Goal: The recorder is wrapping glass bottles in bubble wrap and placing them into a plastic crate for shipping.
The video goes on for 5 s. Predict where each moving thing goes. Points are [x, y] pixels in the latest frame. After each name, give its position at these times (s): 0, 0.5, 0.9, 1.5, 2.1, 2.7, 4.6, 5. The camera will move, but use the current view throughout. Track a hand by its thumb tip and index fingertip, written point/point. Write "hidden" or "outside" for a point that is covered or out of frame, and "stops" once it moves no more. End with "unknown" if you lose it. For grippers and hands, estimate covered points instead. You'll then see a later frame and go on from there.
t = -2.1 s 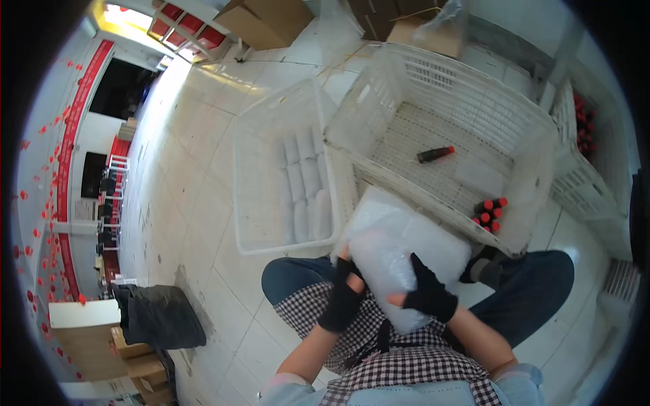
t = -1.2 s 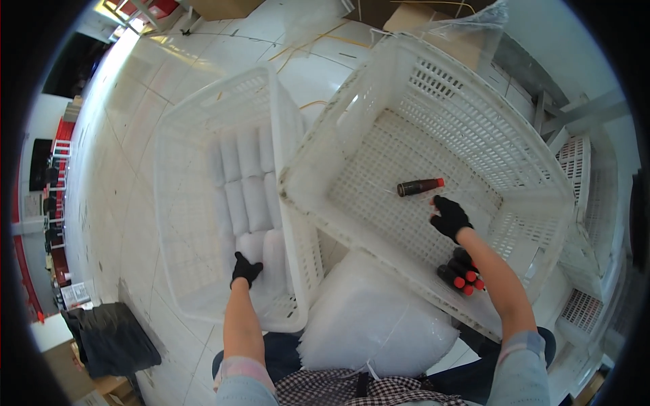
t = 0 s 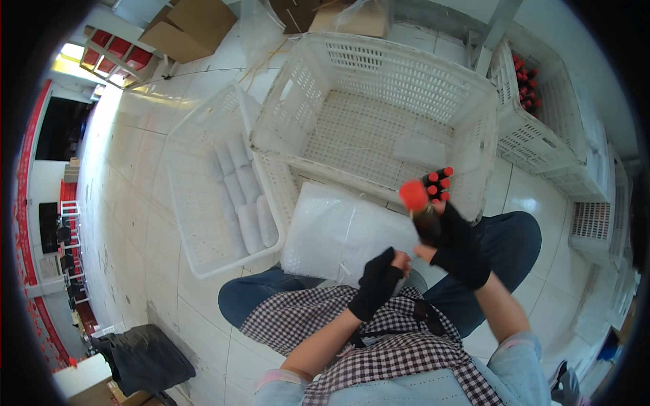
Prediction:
dark glass bottle with red cap: [426, 220] [387, 280] [383, 301] [380, 304] [398, 306] [398, 307] [371, 245] [399, 245]
bubble wrap sheet: hidden hidden hidden hidden hidden hidden [313, 265] [269, 241]
left hand: [409, 262]/[410, 263] [386, 284]/[386, 267] [359, 291]/[372, 266] [358, 290]/[366, 272] [371, 282]/[379, 266] [374, 287]/[380, 266] [284, 283]/[290, 273] [316, 263]/[297, 252]
right hand: [419, 249]/[427, 212] [394, 298]/[404, 275] [392, 318]/[384, 304] [387, 326]/[384, 304] [407, 305]/[383, 308] [408, 303]/[387, 311] [366, 253]/[374, 242] [392, 250]/[393, 237]

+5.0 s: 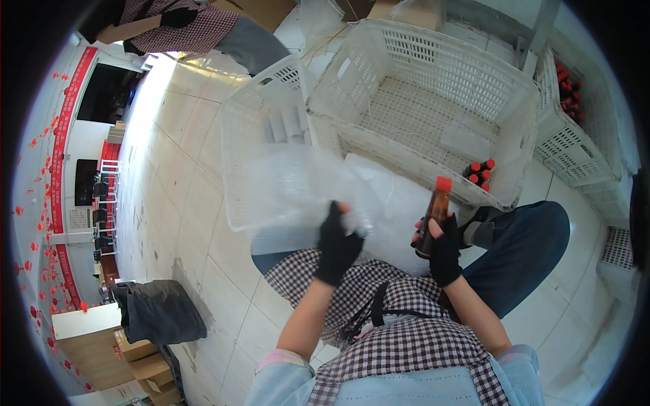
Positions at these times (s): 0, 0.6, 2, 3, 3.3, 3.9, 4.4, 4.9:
dark glass bottle with red cap: [435, 217] [385, 235] [361, 210] [389, 233] [387, 234] [386, 235] [387, 232] [390, 247]
bubble wrap sheet: [310, 198] [341, 197] [406, 241] [404, 198] [400, 197] [393, 214] [387, 226] [386, 245]
left hand: [352, 227]/[336, 212] [357, 212]/[362, 215] [364, 205]/[370, 192] [351, 238]/[350, 225] [355, 239]/[349, 224] [353, 240]/[343, 229] [355, 237]/[344, 226] [360, 215]/[367, 219]
right hand: [428, 223]/[429, 212] [395, 252]/[398, 230] [374, 236]/[371, 211] [413, 209]/[416, 203] [415, 208]/[422, 207] [412, 211]/[418, 207] [419, 214]/[428, 212] [407, 273]/[401, 232]

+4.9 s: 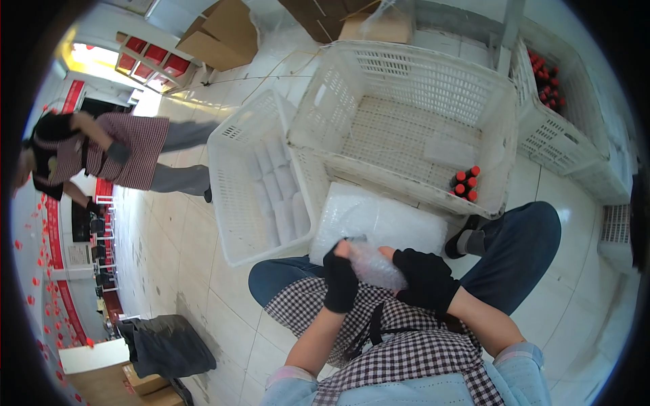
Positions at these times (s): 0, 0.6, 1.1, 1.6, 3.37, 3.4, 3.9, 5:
dark glass bottle with red cap: [382, 270] [454, 241] [396, 248] [387, 266] [365, 258] [363, 258] [364, 260] [351, 274]
bubble wrap sheet: [378, 268] [455, 237] [396, 246] [385, 264] [365, 258] [363, 258] [364, 260] hidden
bubble wrap sheet: hidden [376, 236] [234, 242] [365, 228] [418, 283] [420, 282] [382, 198] [361, 231]
left hand: [350, 243]/[357, 245] [390, 257]/[383, 252] [306, 259]/[305, 244] [368, 247]/[369, 237] [363, 248]/[352, 218] [361, 251]/[355, 221] [334, 264]/[335, 238] [333, 273]/[323, 259]
right hand: [401, 293]/[391, 254] [445, 255]/[451, 223] [387, 257]/[407, 231] [389, 292]/[387, 248] [367, 277]/[375, 242] [374, 275]/[380, 242] [390, 261]/[394, 245] [435, 191]/[439, 163]

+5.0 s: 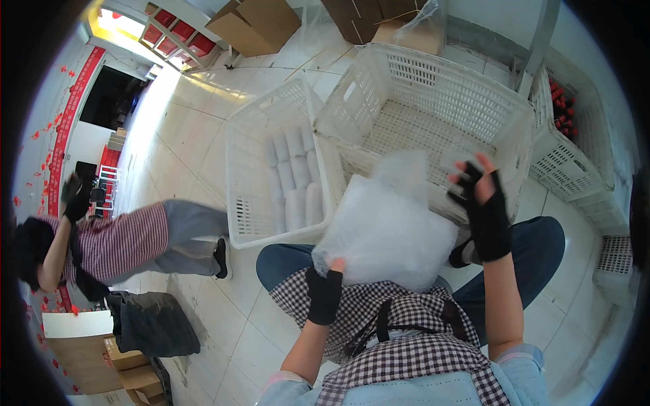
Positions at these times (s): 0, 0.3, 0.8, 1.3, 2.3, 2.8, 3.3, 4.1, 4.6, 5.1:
dark glass bottle with red cap: [366, 265] [380, 253] [390, 256] [397, 280] [402, 245] [397, 240] [447, 232] [387, 230] [392, 224] [403, 217]
bubble wrap sheet: [381, 223] [383, 248] [388, 244] [396, 278] [403, 242] [397, 234] [447, 230] [387, 230] [392, 224] [403, 214]
bubble wrap sheet: hidden hidden hidden hidden [352, 256] [373, 276] [355, 209] [338, 226] [355, 205] [391, 219]
left hand: [348, 262]/[339, 248] [351, 255]/[350, 238] [346, 245]/[345, 237] [361, 232]/[370, 233] [322, 263]/[327, 260] [371, 293]/[376, 282] [334, 238]/[306, 217] [396, 261]/[397, 249] [375, 281]/[372, 270] [384, 288]/[380, 283]
right hand: [460, 190]/[464, 167] [413, 247]/[423, 228] [430, 231]/[437, 231] [409, 305]/[404, 254] [394, 255]/[416, 227] [394, 248]/[405, 221] [430, 246]/[451, 218] [395, 262]/[403, 229] [387, 235]/[385, 226] [386, 228]/[388, 210]

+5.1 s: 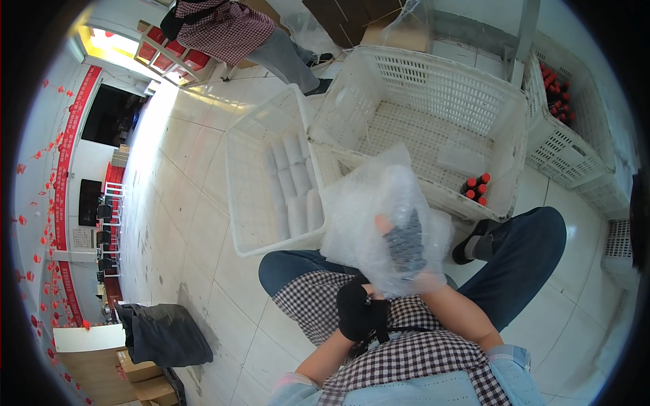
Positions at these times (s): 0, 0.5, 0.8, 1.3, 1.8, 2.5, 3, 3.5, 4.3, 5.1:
dark glass bottle with red cap: [396, 218] [379, 232] [380, 221] [377, 217] [373, 247] [372, 263] [384, 260] [388, 268] [362, 282] [291, 231]
bubble wrap sheet: [396, 215] [379, 230] [380, 219] [377, 216] [373, 245] hidden hidden hidden hidden hidden
bubble wrap sheet: [384, 221] [383, 239] [387, 233] [408, 234] [429, 264] [386, 219] [378, 230] [384, 257] [362, 282] [291, 231]
left hand: [382, 290]/[377, 285] [396, 302]/[403, 286] [408, 315]/[418, 300] [417, 321]/[424, 306] [378, 246]/[371, 208] [347, 281]/[342, 246] [368, 265]/[351, 248] [338, 281]/[341, 270] [322, 282]/[358, 259] [292, 224]/[277, 216]
right hand: [379, 230]/[381, 212] [389, 278]/[376, 250] [378, 235]/[364, 233] [364, 235]/[365, 227] [379, 280]/[384, 249] [399, 245]/[403, 247] [417, 242]/[423, 228] [414, 232]/[417, 228] [379, 296]/[356, 249] [403, 239]/[399, 219]

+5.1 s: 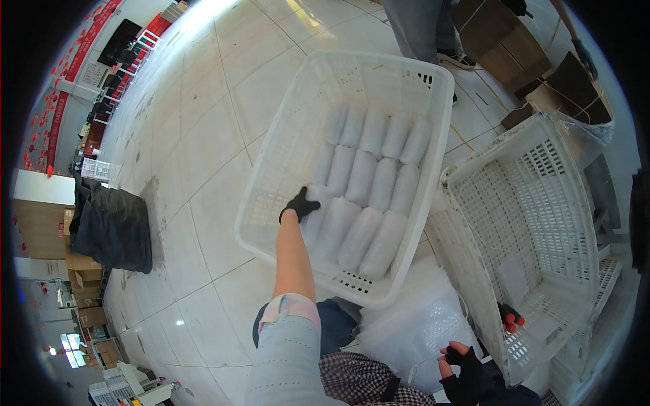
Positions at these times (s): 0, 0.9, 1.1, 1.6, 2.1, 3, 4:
dark glass bottle with red cap: [313, 215] [320, 224] stops
bubble wrap sheet: [313, 215] [320, 224] stops
bubble wrap sheet: [416, 325] [415, 319] [429, 332] [421, 331] [386, 337] [391, 375] [398, 273]
dark glass bottle with red cap: hidden [517, 323] [517, 323] [517, 323] [517, 323] [517, 323] [504, 310]
left hand: [319, 208]/[306, 184] [391, 287]/[397, 277] [419, 403]/[430, 385] [409, 373]/[410, 364] [360, 374]/[360, 371] [349, 402]/[350, 398] [334, 306]/[354, 279]
right hand: [442, 363]/[453, 342] [433, 359]/[444, 347] [443, 357]/[443, 357] [442, 358]/[430, 363] [408, 353]/[423, 330] [424, 333]/[435, 312] [514, 302]/[514, 297]

